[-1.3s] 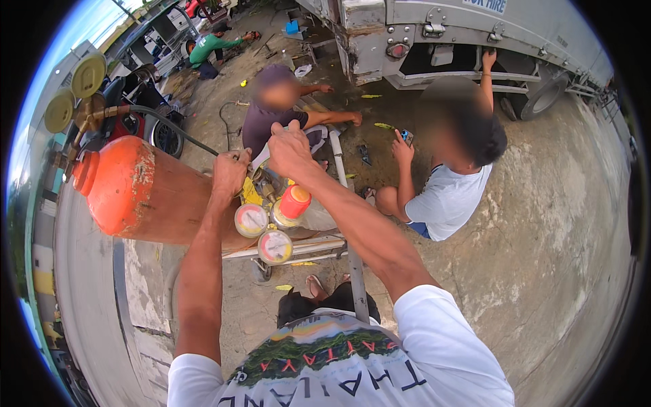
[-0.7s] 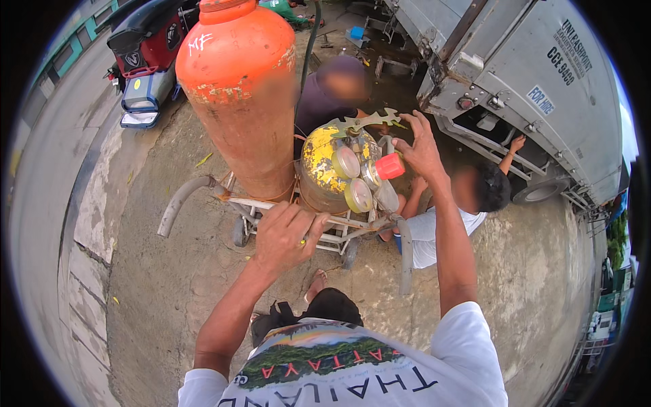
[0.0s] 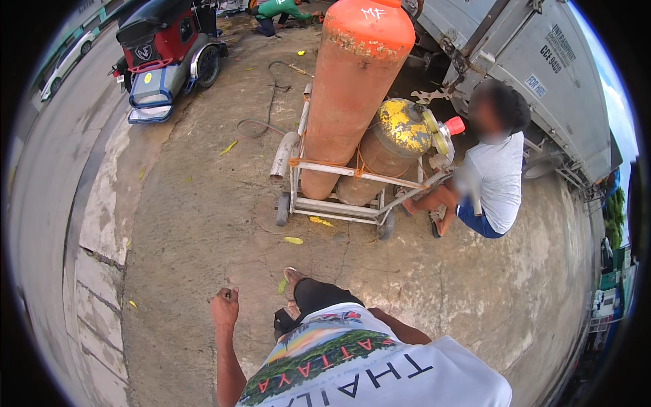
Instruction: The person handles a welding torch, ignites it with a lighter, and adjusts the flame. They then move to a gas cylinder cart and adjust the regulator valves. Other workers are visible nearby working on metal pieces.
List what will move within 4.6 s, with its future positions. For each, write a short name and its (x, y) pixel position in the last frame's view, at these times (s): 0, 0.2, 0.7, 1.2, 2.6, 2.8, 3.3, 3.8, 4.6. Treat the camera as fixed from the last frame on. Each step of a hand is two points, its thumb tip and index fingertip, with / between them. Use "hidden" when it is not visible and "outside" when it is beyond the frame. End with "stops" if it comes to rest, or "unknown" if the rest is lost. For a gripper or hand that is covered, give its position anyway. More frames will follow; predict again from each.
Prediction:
small yellow lighter: (228, 294) (226, 270) hidden hidden hidden hidden hidden hidden hidden
left hand: (237, 290)/(232, 296) (232, 264)/(227, 270) (180, 291)/(176, 296) (179, 265)/(177, 270) (211, 125)/(207, 127) (224, 108)/(221, 112) (246, 81)/(241, 85) (280, 53)/(272, 57) (290, 59)/(281, 64)
right hand: (365, 310)/(366, 310) (334, 293)/(335, 293) (297, 263)/(297, 266) (290, 235)/(288, 237) (285, 93)/(286, 100) (305, 102)/(304, 107) (308, 86)/(309, 91) (323, 62)/(323, 67) (350, 65)/(350, 70)

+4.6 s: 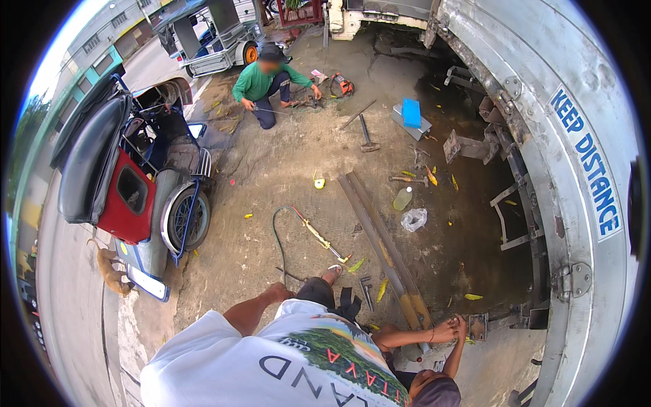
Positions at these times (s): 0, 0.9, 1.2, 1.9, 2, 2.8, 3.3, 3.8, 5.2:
left hand: (292, 295)/(280, 294) (284, 245)/(289, 245) (328, 231)/(321, 233) (302, 240)/(305, 240) (317, 232)/(316, 234) (285, 240)/(283, 241) (317, 243)/(315, 242) (271, 288)/(271, 290) (298, 148)/(291, 153)
right hand: (397, 323)/(395, 325) (364, 318)/(365, 323) (361, 322)/(362, 326) (358, 337)/(353, 338) (353, 339)/(348, 338) (377, 332)/(375, 332) (386, 319)/(383, 321) (371, 352)/(369, 352) (356, 226)/(347, 226)

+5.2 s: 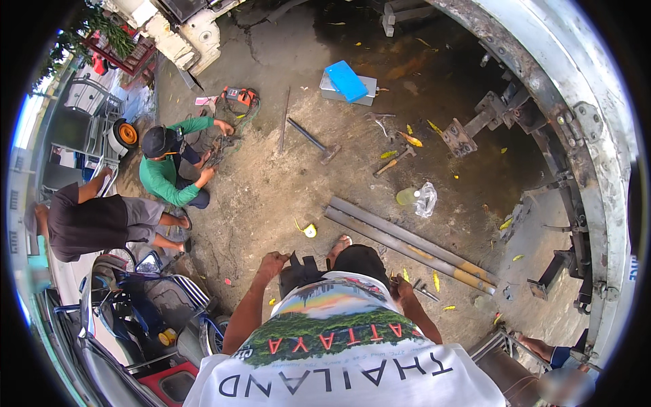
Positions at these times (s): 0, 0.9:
left hand: (289, 255)/(283, 261) (281, 181)/(274, 177)
right hand: (399, 273)/(391, 278) (311, 154)/(302, 160)

